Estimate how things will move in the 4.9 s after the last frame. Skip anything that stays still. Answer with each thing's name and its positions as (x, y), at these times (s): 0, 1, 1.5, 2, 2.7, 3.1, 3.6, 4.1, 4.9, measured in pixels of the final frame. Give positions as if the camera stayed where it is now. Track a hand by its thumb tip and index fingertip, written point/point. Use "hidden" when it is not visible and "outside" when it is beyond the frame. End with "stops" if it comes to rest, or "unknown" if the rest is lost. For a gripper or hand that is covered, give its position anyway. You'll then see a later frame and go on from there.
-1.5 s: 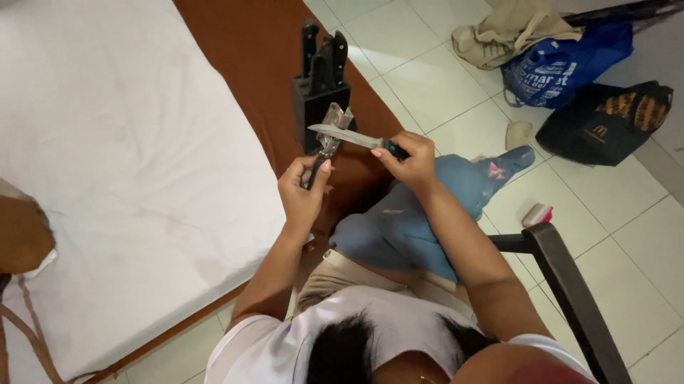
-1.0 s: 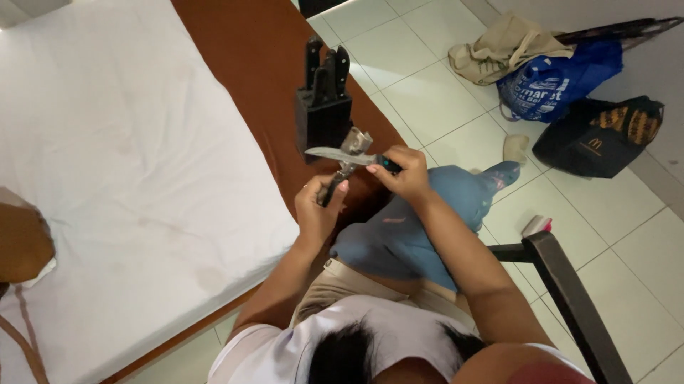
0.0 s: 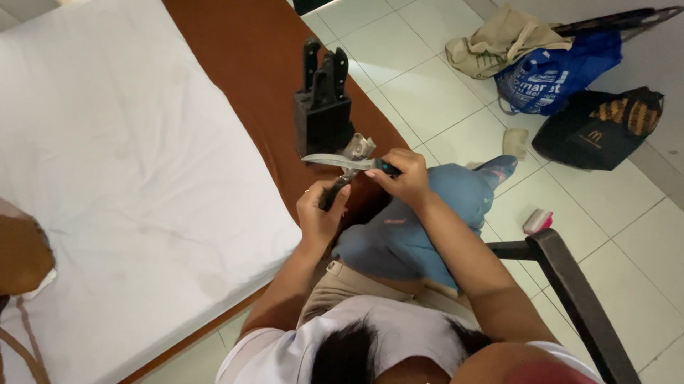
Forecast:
metal knife sharpener with black handle: (348, 173) (351, 175) (318, 162) (348, 173) (347, 172) (323, 164) (354, 176) (330, 164) (331, 166)
left hand: (351, 186)/(344, 186) (354, 188)/(343, 186) (319, 180)/(317, 178) (353, 186)/(344, 185) (349, 187)/(339, 186) (326, 180)/(323, 178) (356, 191)/(346, 189) (329, 182)/(326, 180) (331, 184)/(328, 180)
right hand: (366, 168)/(382, 168) (368, 169)/(387, 174) stops

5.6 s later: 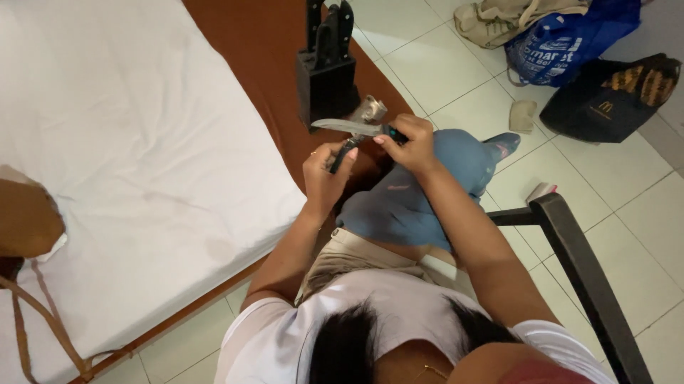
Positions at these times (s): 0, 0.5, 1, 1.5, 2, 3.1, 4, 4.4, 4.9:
metal knife sharpener with black handle: (357, 134) (340, 128) (339, 126) (355, 133) (319, 121) (331, 124) (326, 122) (355, 134) (336, 126)
left hand: (355, 150)/(349, 149) (339, 147)/(332, 144) (336, 146)/(332, 142) (353, 152)/(345, 150) (320, 141)/(315, 138) (330, 144)/(324, 139) (325, 143)/(321, 139) (352, 150)/(347, 148) (336, 146)/(330, 142)

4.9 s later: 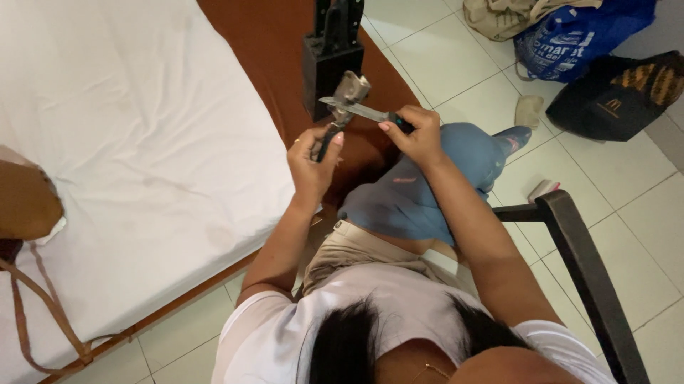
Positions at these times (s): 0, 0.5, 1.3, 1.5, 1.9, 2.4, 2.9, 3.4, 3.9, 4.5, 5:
metal knife sharpener with black handle: (342, 114) (344, 116) (360, 124) (331, 112) (348, 119) (340, 114) (362, 125) (321, 109) (367, 128) (338, 114) (352, 119)
left hand: (341, 135)/(335, 131) (341, 136)/(337, 133) (357, 140)/(350, 138) (331, 132)/(326, 129) (349, 138)/(341, 136) (339, 135)/(333, 132) (361, 143)/(351, 141) (323, 130)/(319, 127) (368, 145)/(357, 141) (338, 133)/(332, 130) (350, 138)/(343, 135)

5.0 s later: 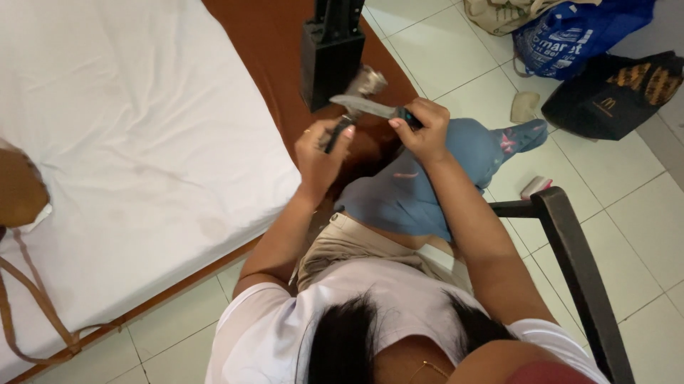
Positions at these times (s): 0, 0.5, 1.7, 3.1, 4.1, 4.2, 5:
knife with black and teal handle: (377, 109) (373, 106) (351, 94) (349, 95) (358, 93) (360, 91) (364, 93)
metal knife sharpener with black handle: (353, 110) (356, 112) (325, 100) (347, 104) (336, 99) (327, 96) (346, 100)
left hand: (350, 129)/(343, 126) (352, 133)/(345, 129) (327, 118)/(323, 114) (349, 120)/(343, 122) (338, 118)/(333, 116) (329, 116)/(326, 112) (345, 121)/(341, 117)
right hand: (389, 118)/(403, 120) (382, 113)/(398, 119) (371, 99)/(389, 97) (365, 101)/(379, 103) (373, 98)/(385, 101) (375, 98)/(388, 102) (380, 96)/(391, 105)

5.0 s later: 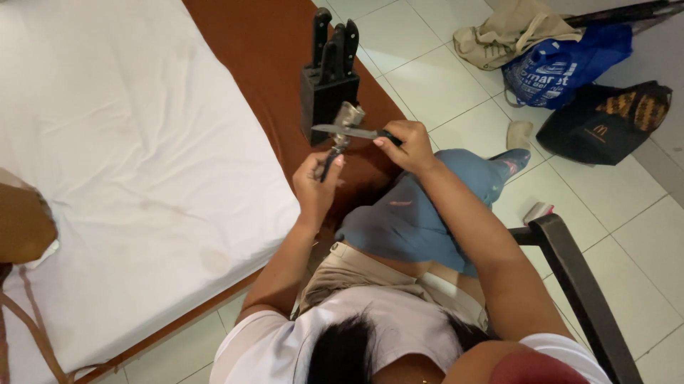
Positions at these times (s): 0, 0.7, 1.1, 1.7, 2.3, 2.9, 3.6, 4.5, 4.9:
metal knife sharpener with black handle: (341, 140) (349, 146) (319, 134) (339, 140) (348, 146) (323, 137) stops
left hand: (340, 158)/(337, 155) (349, 162)/(343, 159) (323, 152)/(320, 150) (338, 159)/(333, 156) (348, 163)/(342, 162) (326, 156)/(320, 154) stops

